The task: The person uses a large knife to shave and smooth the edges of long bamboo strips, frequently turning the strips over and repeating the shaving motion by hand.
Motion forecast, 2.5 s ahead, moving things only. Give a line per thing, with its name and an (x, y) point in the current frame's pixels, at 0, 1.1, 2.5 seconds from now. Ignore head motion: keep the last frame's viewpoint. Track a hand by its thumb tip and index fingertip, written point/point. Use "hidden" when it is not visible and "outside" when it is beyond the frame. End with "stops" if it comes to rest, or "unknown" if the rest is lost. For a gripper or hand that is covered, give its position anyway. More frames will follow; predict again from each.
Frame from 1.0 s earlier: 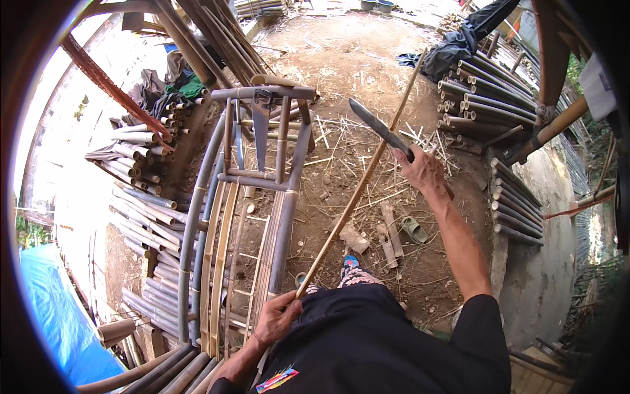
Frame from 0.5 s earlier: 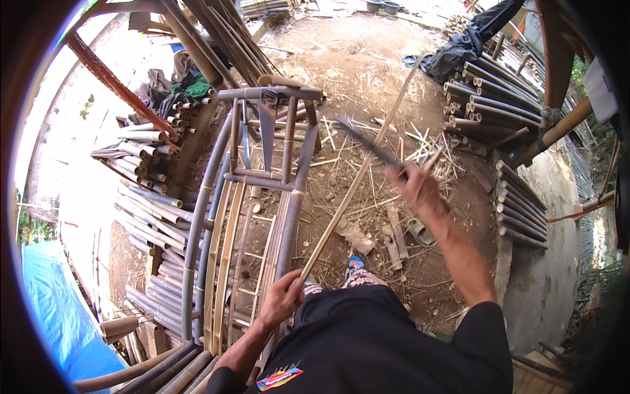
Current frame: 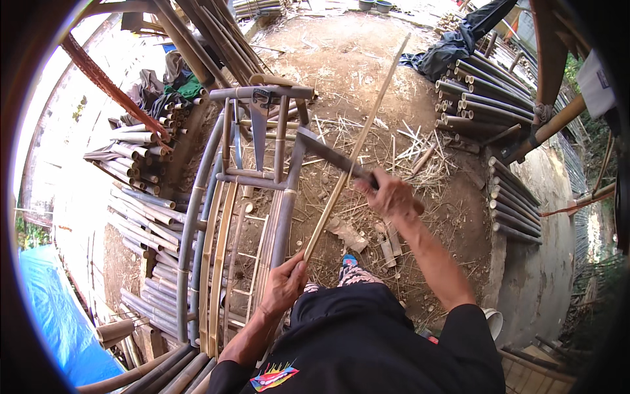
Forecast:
large knife with wooden handle: (356, 170) (428, 130) (330, 197)
long bamboo strip: (351, 161) (361, 218) (336, 155)
left hand: (304, 266)/(309, 256) (278, 327)/(283, 324) (314, 231)/(319, 235)
right hand: (361, 184)/(378, 183) (415, 131)/(410, 139) (335, 202)/(353, 198)

